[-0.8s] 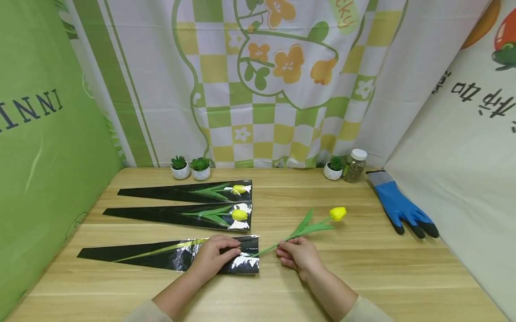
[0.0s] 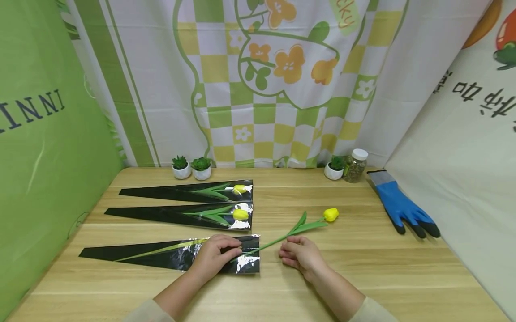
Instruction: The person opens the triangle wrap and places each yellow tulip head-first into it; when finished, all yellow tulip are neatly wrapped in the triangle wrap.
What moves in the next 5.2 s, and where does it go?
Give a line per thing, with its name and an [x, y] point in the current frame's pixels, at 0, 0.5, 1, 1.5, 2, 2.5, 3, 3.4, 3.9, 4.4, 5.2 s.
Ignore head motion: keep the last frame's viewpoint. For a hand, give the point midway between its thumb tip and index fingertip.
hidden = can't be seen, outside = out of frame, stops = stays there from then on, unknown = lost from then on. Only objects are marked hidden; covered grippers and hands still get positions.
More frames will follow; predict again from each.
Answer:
yellow tulip with green stem and leaves: [293, 233] [293, 233] [295, 231] [296, 232] [295, 239] [277, 245] [261, 250] [261, 251] [264, 253] [264, 252] [249, 253]
right hand: [288, 240] [300, 225] [300, 227] [301, 232] [297, 239] [280, 246] [269, 250] [276, 246] [309, 245] [312, 249] [287, 251]

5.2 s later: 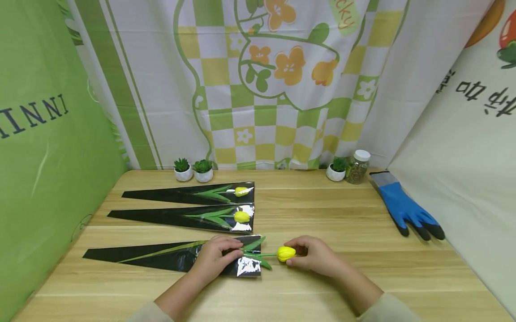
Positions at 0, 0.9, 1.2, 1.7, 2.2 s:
right hand: [288, 253] [259, 254] [256, 254] [255, 253] [279, 245]

